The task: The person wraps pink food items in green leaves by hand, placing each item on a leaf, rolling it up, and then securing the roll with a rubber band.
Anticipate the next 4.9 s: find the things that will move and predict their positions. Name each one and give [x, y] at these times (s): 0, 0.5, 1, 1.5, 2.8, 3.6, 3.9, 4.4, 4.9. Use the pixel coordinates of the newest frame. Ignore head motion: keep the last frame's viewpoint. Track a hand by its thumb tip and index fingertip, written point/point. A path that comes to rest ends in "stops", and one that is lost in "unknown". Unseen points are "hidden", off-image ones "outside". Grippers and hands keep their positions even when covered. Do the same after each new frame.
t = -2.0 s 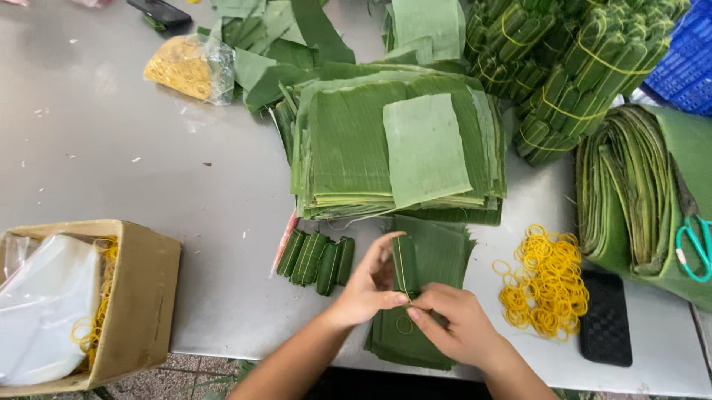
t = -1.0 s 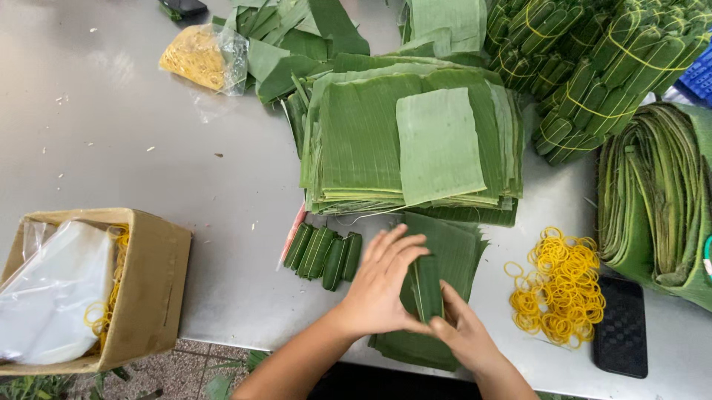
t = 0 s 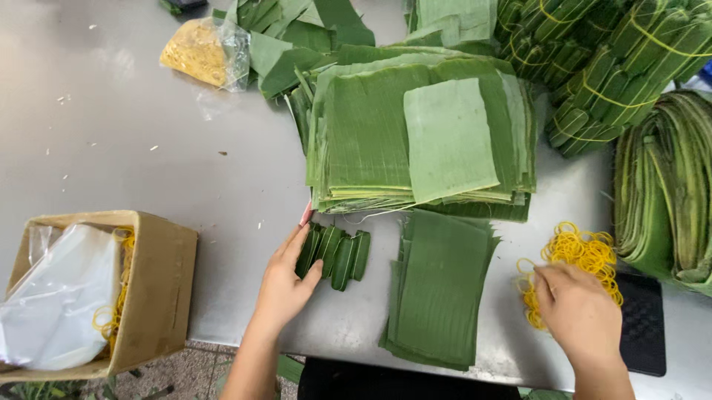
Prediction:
small pale green leaf piece: [449, 140] [436, 180] [407, 230] [292, 227] [329, 212] [353, 202] [361, 205] [192, 209] [432, 318]
large green leaf sheet: [376, 133] [376, 133] [376, 133] [376, 133] [405, 122] [470, 169] [455, 185] [505, 135] [482, 136]
left hand: [319, 265]/[306, 224] [384, 239]/[411, 239] [362, 249]/[378, 250] [315, 231]/[328, 215] [339, 224]/[355, 208] [377, 210]/[400, 198] [393, 219]/[406, 213] [248, 222]/[255, 212] [410, 264]/[430, 270]
right hand: [530, 277]/[535, 273] [416, 255]/[411, 243] [473, 235]/[466, 240] [370, 277]/[368, 253] [471, 138]/[469, 133] [550, 216]/[536, 204] [534, 226]/[514, 216] [528, 188]/[514, 196] [438, 330]/[430, 286]

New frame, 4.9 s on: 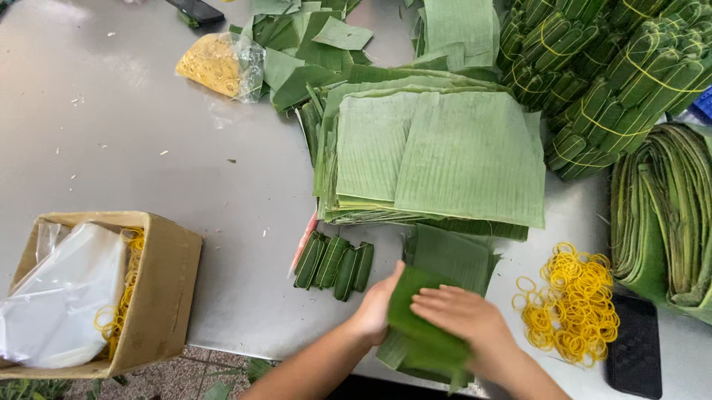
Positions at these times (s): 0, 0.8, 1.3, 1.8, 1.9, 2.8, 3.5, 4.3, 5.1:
small pale green leaf piece: [425, 328] [456, 274] [446, 286] [449, 287] [449, 287] [446, 288] [440, 304] [442, 308] [442, 299]
pink wrapped food stick: [303, 242] [313, 218] [309, 204] [442, 306] [442, 310] hidden hidden hidden hidden
left hand: [404, 274]/[423, 281] [351, 249]/[344, 246] [312, 228]/[305, 211] [410, 292]/[416, 296] [416, 299]/[406, 303] [428, 307]/[433, 289] [413, 368]/[425, 342] [408, 355]/[423, 333] [433, 301]/[435, 280]
right hand: [431, 340]/[424, 296] [468, 305]/[465, 285] [423, 335]/[422, 296] [466, 314]/[466, 329] [465, 317]/[471, 327] [449, 311]/[450, 290] [447, 321]/[446, 297] [455, 372]/[443, 300] [438, 325]/[441, 298]

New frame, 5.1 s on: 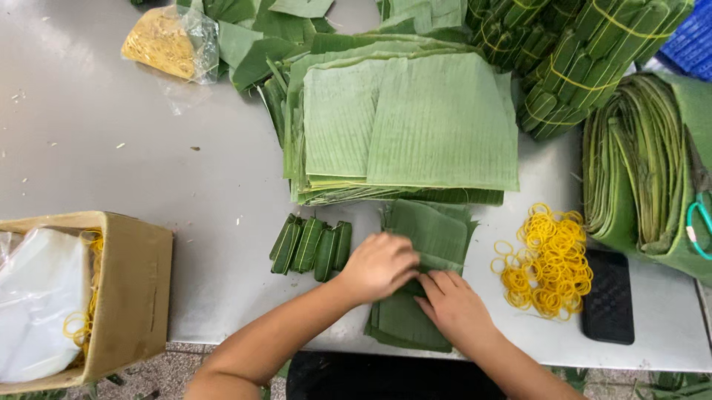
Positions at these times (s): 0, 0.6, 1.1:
small pale green leaf piece: [423, 278] [423, 263] [425, 235]
left hand: [413, 282]/[413, 261] [413, 268]/[413, 259] [418, 252]/[418, 223]
right hand: [420, 304]/[421, 277] [422, 282]/[426, 262] [435, 255]/[435, 230]

